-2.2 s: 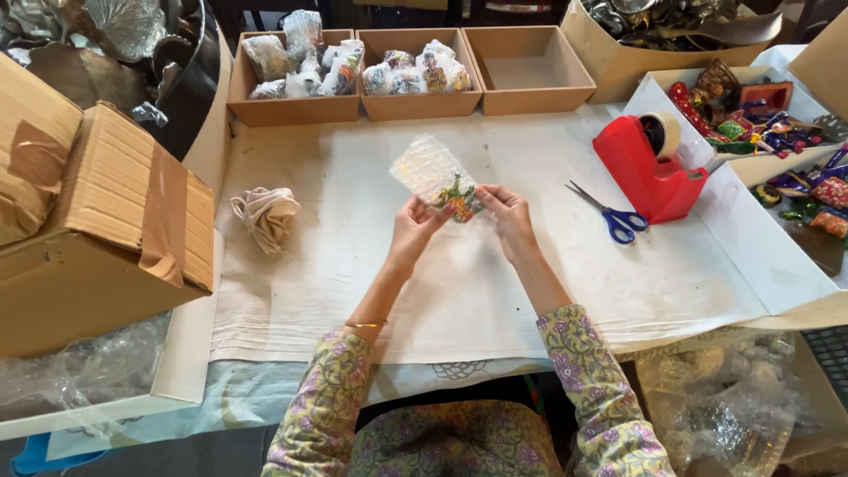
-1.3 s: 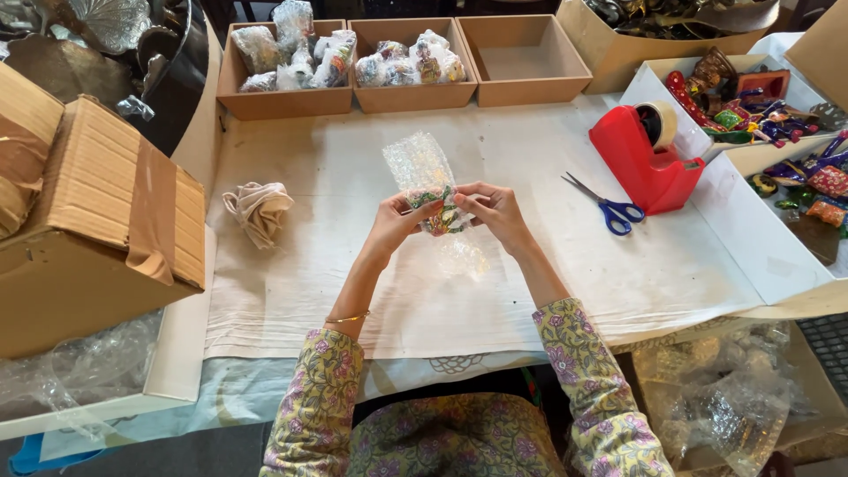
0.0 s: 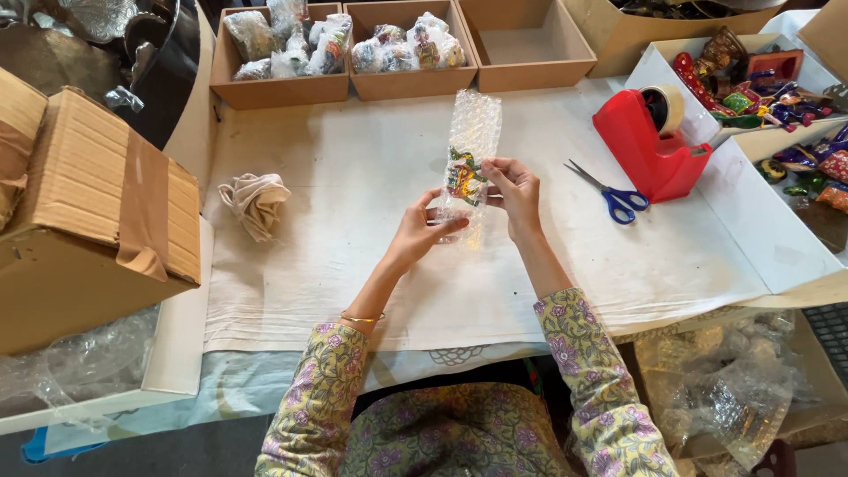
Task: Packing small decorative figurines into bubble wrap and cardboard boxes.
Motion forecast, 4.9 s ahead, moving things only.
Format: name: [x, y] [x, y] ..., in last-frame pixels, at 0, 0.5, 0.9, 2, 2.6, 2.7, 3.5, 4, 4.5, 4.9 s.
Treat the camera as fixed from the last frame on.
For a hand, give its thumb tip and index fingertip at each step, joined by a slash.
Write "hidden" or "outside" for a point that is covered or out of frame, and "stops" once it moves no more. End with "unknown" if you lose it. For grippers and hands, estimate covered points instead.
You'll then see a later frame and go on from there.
bubble wrap sheet: [470, 159] [473, 157] [473, 153] [432, 179] [429, 164] [434, 162] [439, 166] [442, 175] [443, 182] [442, 169]
small colorful painted figurine: [465, 176] [466, 174] [464, 167] [432, 201] [433, 187] [436, 184] [437, 189] [439, 196] [439, 198] [443, 192]
left hand: [464, 220]/[454, 190] [454, 214]/[443, 184] [437, 210]/[474, 183] [451, 215]/[389, 149] [404, 172]/[370, 151] [412, 179]/[382, 152] [440, 200]/[438, 190] [442, 201]/[436, 185] [443, 198]/[435, 186] [447, 207]/[444, 190]
right hand: [487, 164]/[485, 163] [489, 161]/[488, 162] [488, 163]/[485, 162] [454, 193]/[453, 190] [447, 197]/[450, 182] [450, 191]/[452, 177] [455, 194]/[451, 172] [452, 192]/[455, 184] [450, 190]/[460, 197] [459, 189]/[462, 170]

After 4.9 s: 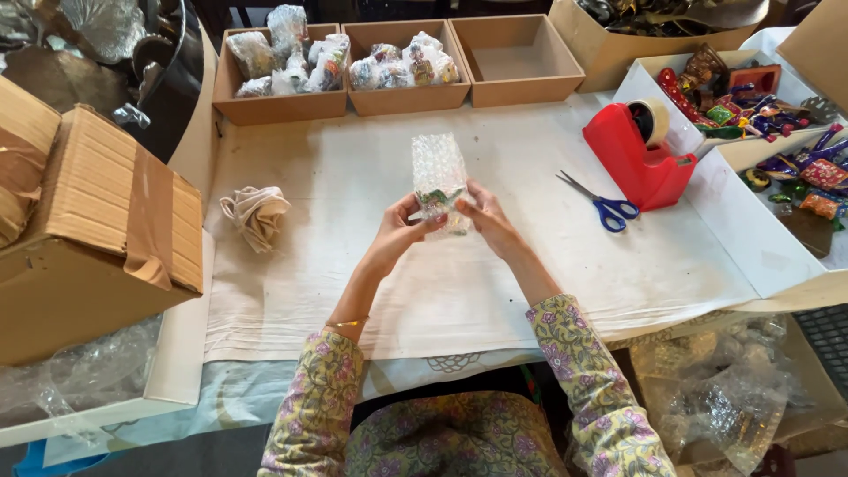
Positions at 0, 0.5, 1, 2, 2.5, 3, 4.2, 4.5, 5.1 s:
bubble wrap sheet: [439, 182] [434, 182] [438, 184] [438, 187] [441, 190] [448, 196] [452, 211] [436, 224] [449, 214]
left hand: [444, 218]/[441, 202] [440, 212]/[436, 200] [443, 218]/[438, 203] [433, 216]/[434, 203] [432, 218]/[437, 203] [437, 221]/[429, 176] [438, 223]/[427, 177] [439, 218]/[443, 198] [458, 233]/[463, 200]
right hand: [456, 201]/[458, 182] [444, 207]/[434, 194] [450, 204]/[438, 193] [465, 194]/[439, 195] [456, 200]/[442, 187] [460, 202]/[450, 189] [465, 203]/[451, 192] [448, 215]/[433, 204] [467, 198]/[448, 188]

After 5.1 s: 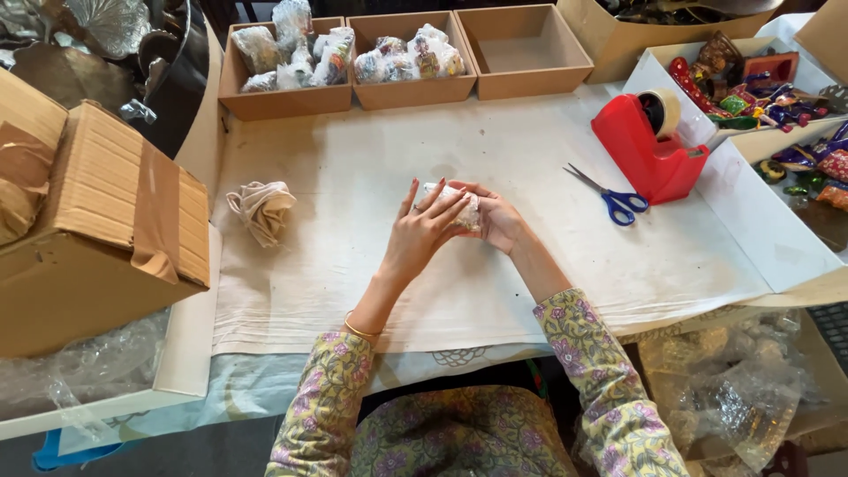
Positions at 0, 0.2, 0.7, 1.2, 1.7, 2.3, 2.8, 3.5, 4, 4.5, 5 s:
left hand: [462, 228]/[468, 194] [447, 211]/[448, 180] [430, 195]/[431, 191] [445, 215]/[440, 194] [446, 214]/[443, 196] [444, 221]/[434, 169] [426, 197]/[442, 197] [446, 217]/[449, 210] [444, 208]/[448, 202] [445, 213]/[448, 203] [447, 214]/[449, 202]
right hand: [472, 192]/[453, 182] [474, 181]/[444, 175] [448, 203]/[441, 193] [453, 197]/[443, 177] [449, 197]/[436, 198] [462, 186]/[445, 174] [459, 212]/[444, 169] [479, 193]/[478, 162] [678, 145]/[661, 137] [459, 208]/[442, 196] [453, 214]/[446, 193]

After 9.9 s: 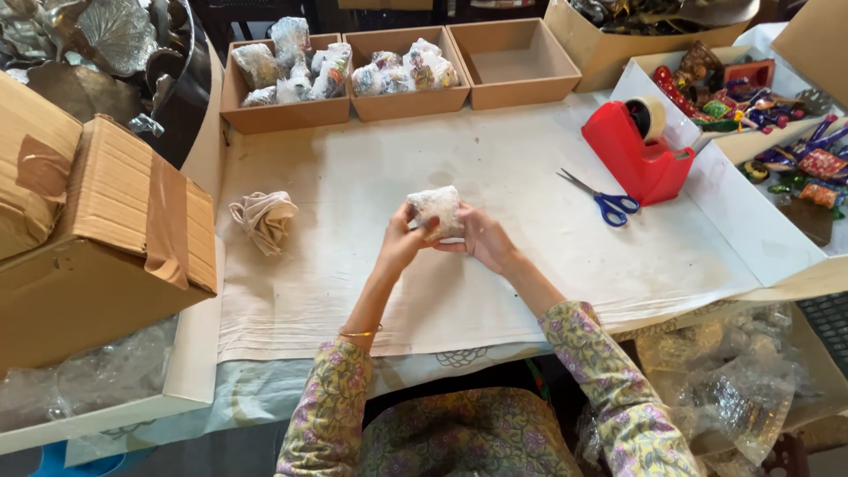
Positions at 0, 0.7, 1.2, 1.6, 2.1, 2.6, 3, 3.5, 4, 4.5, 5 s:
bubble wrap sheet: [436, 212] [436, 215] [443, 213] [430, 212] [435, 208] [437, 207] [439, 207] [435, 205] [432, 205] [423, 187] [418, 188]
strip of clear tape: hidden hidden hidden [654, 144] [653, 132] [656, 126] [665, 137] [681, 168] [679, 172] [528, 175] [438, 192]
left hand: [436, 218]/[429, 203] [438, 220]/[435, 207] [445, 220]/[440, 216] [434, 220]/[426, 215] [438, 218]/[429, 217] [441, 217]/[433, 211] [443, 216]/[435, 209] [440, 216]/[432, 209] [437, 213]/[430, 206] [427, 195]/[423, 187] [425, 199]/[421, 187]
right hand: [456, 212]/[438, 198] [456, 210]/[444, 205] [472, 215]/[465, 206] [672, 144]/[672, 142] [652, 139]/[661, 139] [663, 122]/[669, 130] [680, 137]/[689, 131] [676, 164]/[694, 160] [670, 168]/[691, 168] [528, 166]/[537, 159] [432, 187]/[443, 183]

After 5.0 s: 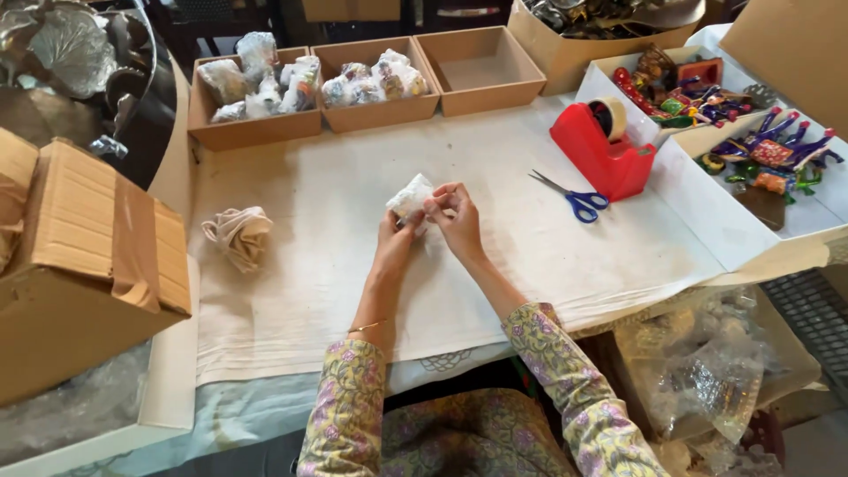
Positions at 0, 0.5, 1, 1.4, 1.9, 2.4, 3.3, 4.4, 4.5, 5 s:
bubble wrap sheet: [412, 199] [412, 194] [408, 194] [407, 197] [407, 199] [411, 195] [412, 195] [434, 204] [438, 198] [426, 196]
left hand: [419, 209]/[414, 197] [420, 207]/[414, 196] [423, 200]/[413, 197] [409, 197]/[412, 195] [405, 200]/[407, 194] [408, 196]/[407, 193] [413, 197]/[412, 193] [414, 223]/[424, 176] [414, 223]/[423, 175] [423, 201]/[421, 194]
right hand: [426, 198]/[436, 192] [427, 198]/[441, 195] [425, 198]/[440, 201] [419, 199]/[442, 195] [425, 205]/[422, 188] [417, 205]/[421, 181] [427, 199]/[422, 190] [452, 184]/[426, 191] [445, 191]/[435, 187] [435, 199]/[429, 185]

